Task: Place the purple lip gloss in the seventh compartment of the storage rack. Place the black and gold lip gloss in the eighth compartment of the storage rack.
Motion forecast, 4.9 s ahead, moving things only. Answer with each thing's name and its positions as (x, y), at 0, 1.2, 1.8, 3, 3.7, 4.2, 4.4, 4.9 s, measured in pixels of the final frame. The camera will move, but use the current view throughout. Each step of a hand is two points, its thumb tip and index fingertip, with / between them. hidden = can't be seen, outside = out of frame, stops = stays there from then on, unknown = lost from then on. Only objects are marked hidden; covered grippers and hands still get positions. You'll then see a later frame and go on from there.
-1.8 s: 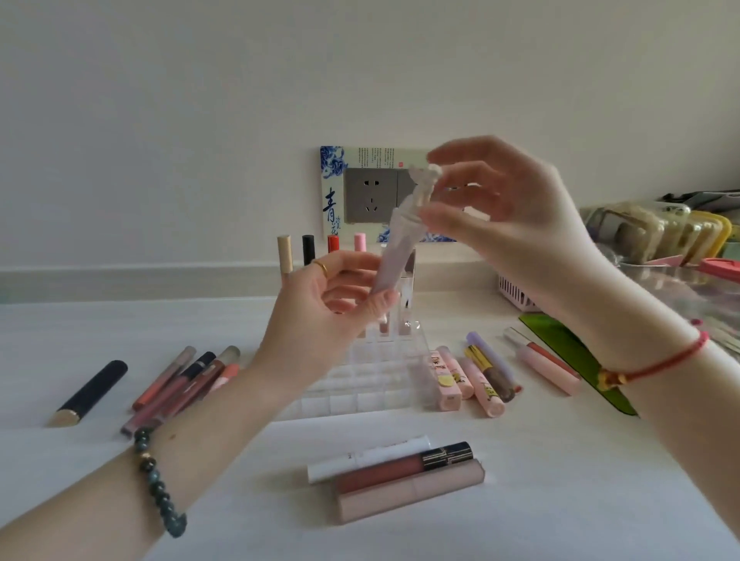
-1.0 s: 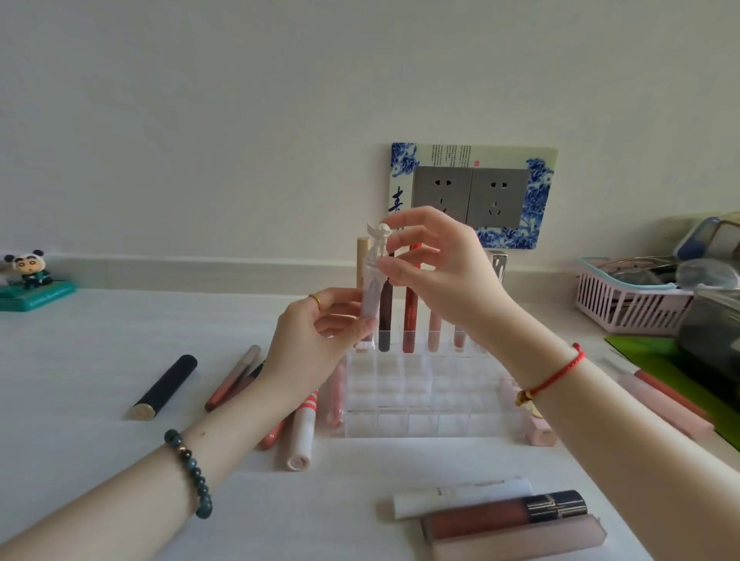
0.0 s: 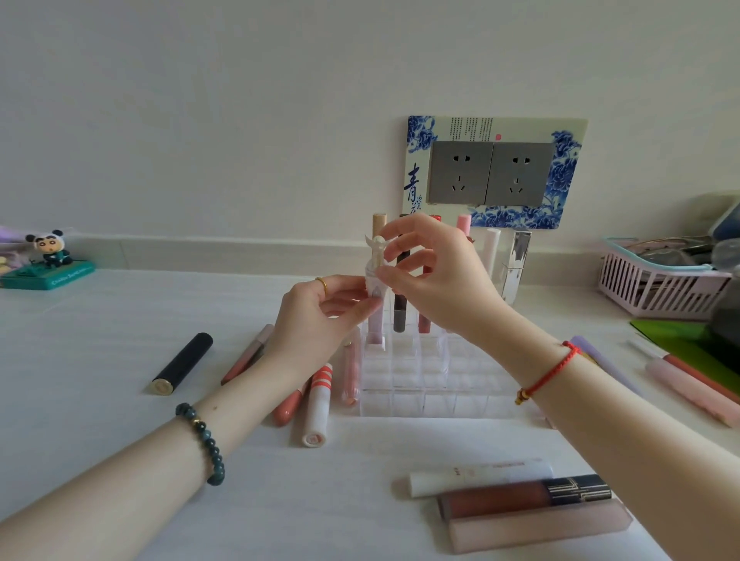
purple lip gloss with white angel cap: (376, 289) (373, 271) stops
brick-red lip gloss with black and gold cap: (525, 497) (525, 497) (525, 497) (517, 484) (527, 438) (450, 263) (424, 258) (417, 280)
left hand: (379, 298)/(380, 282) (373, 234)/(362, 214) (492, 533)/(493, 439) (466, 500)/(472, 461) (479, 463)/(496, 438) (454, 296)/(454, 278) (424, 274)/(429, 254) (410, 289)/(423, 256)
right hand: (376, 264)/(376, 237) (450, 271)/(444, 222) (547, 499)/(507, 436) (548, 481)/(536, 459) (562, 396)/(559, 378) (446, 241)/(455, 184) (426, 236)/(432, 186) (415, 264)/(416, 223)

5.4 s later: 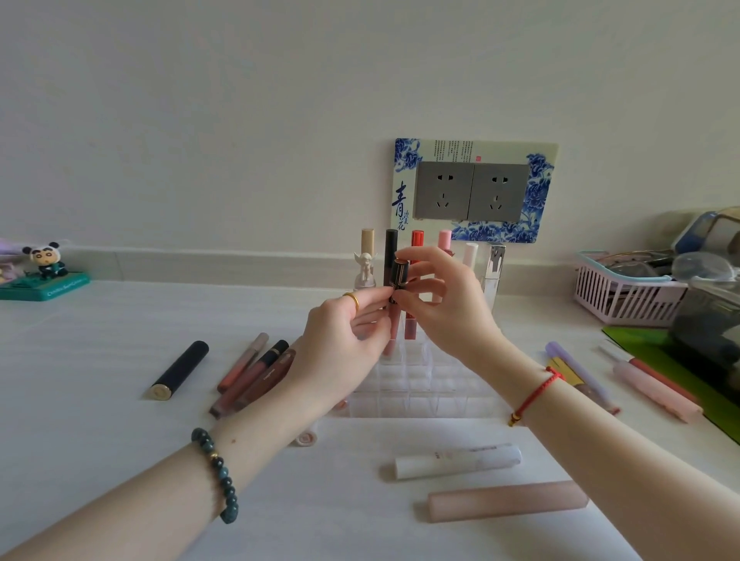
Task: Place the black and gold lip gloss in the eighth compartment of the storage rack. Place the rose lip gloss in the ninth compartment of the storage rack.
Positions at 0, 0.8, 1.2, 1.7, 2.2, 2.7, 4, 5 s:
brick-red lip gloss with black and gold cap: (397, 303) (394, 305) (382, 301) stops
rose lip gloss with black cap: (250, 377) (250, 377) (250, 377) (250, 377) (250, 377) (246, 370) (421, 286) (415, 307)
left hand: (386, 315)/(398, 281) (379, 315)/(393, 283) (370, 309)/(379, 275) (229, 344)/(239, 309) (225, 404)/(236, 349) (234, 413)/(242, 363) (360, 300)/(356, 280) (354, 304)/(349, 286)
right hand: (395, 291)/(392, 254) (397, 293)/(389, 255) (417, 268)/(415, 231) (300, 325)/(280, 300) (259, 341)/(275, 331) (263, 332)/(289, 332) (419, 279)/(425, 241) (409, 297)/(413, 265)

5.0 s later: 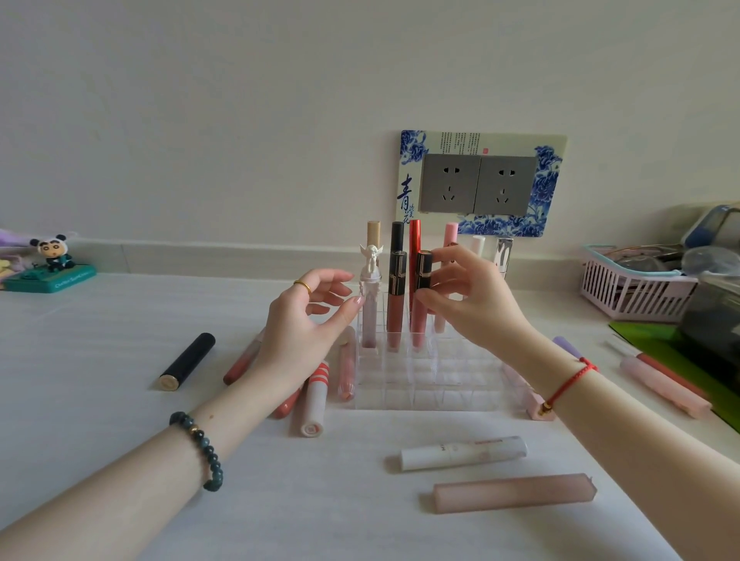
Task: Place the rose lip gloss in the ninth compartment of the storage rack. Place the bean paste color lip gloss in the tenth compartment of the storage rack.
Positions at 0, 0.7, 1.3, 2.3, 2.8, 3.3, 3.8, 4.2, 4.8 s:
bean-paste lip gloss with frosted cap: (277, 370) (277, 370) (277, 370) (280, 366) (275, 318) (389, 238) (466, 245) (462, 280) (455, 299)
left hand: (359, 297)/(354, 278) (297, 280)/(291, 260) (235, 367)/(231, 330) (259, 404)/(258, 354) (272, 387)/(265, 317) (385, 304)/(384, 271) (466, 287)/(465, 264) (468, 315)/(467, 272) (463, 329)/(473, 306)
right hand: (415, 290)/(419, 258) (422, 286)/(423, 249) (282, 303)/(268, 274) (297, 315)/(314, 330) (280, 287)/(287, 252) (389, 223)/(389, 172) (458, 231)/(467, 188) (456, 268)/(457, 232) (448, 291)/(446, 258)

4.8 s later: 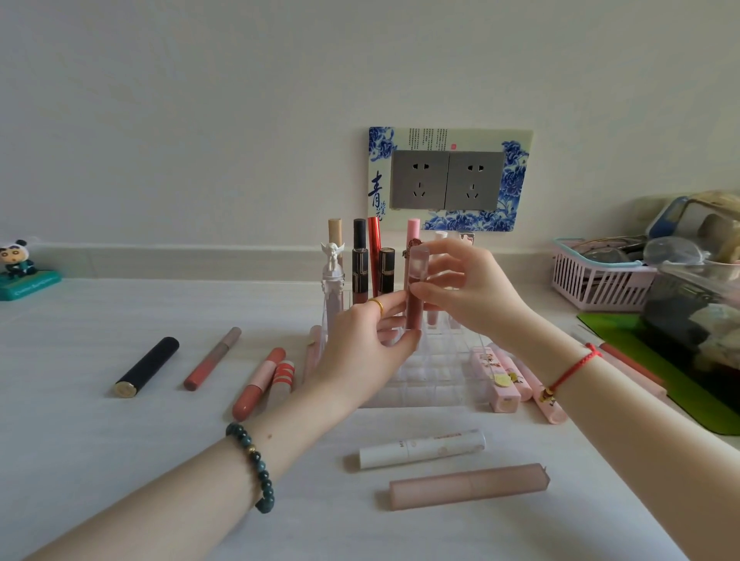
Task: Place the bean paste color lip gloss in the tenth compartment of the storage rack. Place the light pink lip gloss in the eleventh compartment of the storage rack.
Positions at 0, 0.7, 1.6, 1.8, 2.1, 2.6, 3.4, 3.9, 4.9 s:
light pink translucent lip gloss: (313, 347) (313, 347) (313, 347) (313, 347) (313, 347) (307, 370) (358, 282) (447, 257) (437, 298)
left hand: (425, 324)/(430, 301) (421, 326)/(416, 283) (307, 387)/(303, 388) (293, 380)/(289, 382) (307, 380)/(301, 358) (317, 380)/(298, 328) (367, 327)/(367, 287) (377, 296)/(380, 268) (336, 386)/(324, 327)
right hand: (411, 287)/(409, 255) (416, 281)/(418, 247) (259, 317)/(238, 291) (272, 324)/(259, 310) (295, 326)/(289, 332) (294, 327)/(292, 338) (352, 246)/(357, 186) (441, 253)/(443, 202) (433, 292)/(436, 254)

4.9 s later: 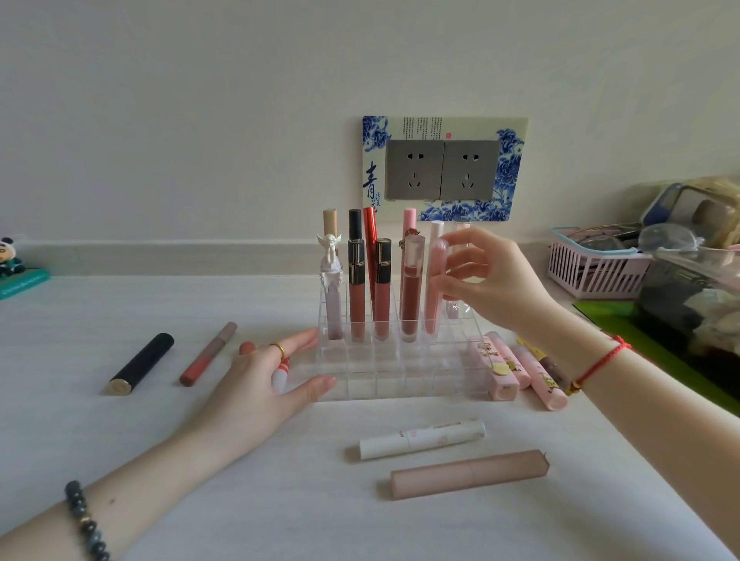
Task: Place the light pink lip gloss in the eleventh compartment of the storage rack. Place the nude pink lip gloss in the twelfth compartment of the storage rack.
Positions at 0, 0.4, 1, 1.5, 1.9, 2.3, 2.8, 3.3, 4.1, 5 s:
light pink translucent lip gloss: (435, 288) (436, 287) (438, 286) (424, 278) stops
nude pink square lip gloss: (468, 474) (468, 474) (468, 474) (468, 474) (468, 474) (460, 471) (504, 308) (472, 257) (461, 287) (463, 287)
left hand: (335, 379)/(321, 319) (332, 379)/(321, 319) (332, 373)/(318, 318) (352, 368)/(347, 339) (451, 557)/(450, 488) (422, 521)/(436, 480) (478, 352)/(489, 329) (487, 311)/(469, 256) (480, 332)/(469, 274) (476, 323)/(456, 268)
right hand: (430, 282)/(433, 244) (430, 281)/(436, 247) (433, 276)/(445, 237) (469, 277)/(467, 238) (486, 490)/(465, 454) (486, 473)/(467, 456) (554, 295)/(543, 251) (484, 227)/(475, 190) (465, 267)/(456, 232) (482, 234)/(488, 201)

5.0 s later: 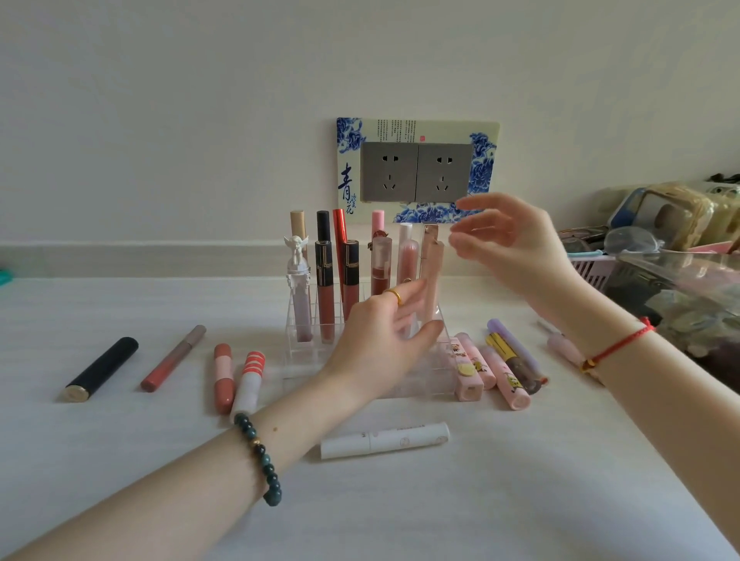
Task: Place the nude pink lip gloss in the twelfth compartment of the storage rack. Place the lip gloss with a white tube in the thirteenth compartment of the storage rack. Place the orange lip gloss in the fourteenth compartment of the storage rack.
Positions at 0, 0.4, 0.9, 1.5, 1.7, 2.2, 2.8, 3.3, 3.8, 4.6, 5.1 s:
white tube lip gloss: (385, 441) (385, 441) (375, 442) (348, 370) (305, 307) (297, 303) (298, 319) stops
left hand: (442, 324)/(423, 269) (388, 358)/(389, 319) (339, 469)/(349, 430) (322, 367)/(325, 342) (279, 273)/(276, 248) (280, 309)/(296, 291) (277, 321)/(297, 305) (274, 322)/(296, 307) (256, 298)/(275, 279) (538, 330)/(546, 302) (536, 325)/(512, 285)
right hand: (448, 236)/(453, 203) (417, 332)/(401, 303) (364, 456)/(344, 427) (342, 380)/(317, 349) (309, 312)/(296, 279) (295, 299)/(295, 282) (292, 317)/(296, 295) (290, 318)/(294, 295) (308, 297)/(313, 264) (569, 308)/(568, 288) (573, 336)/(574, 321)

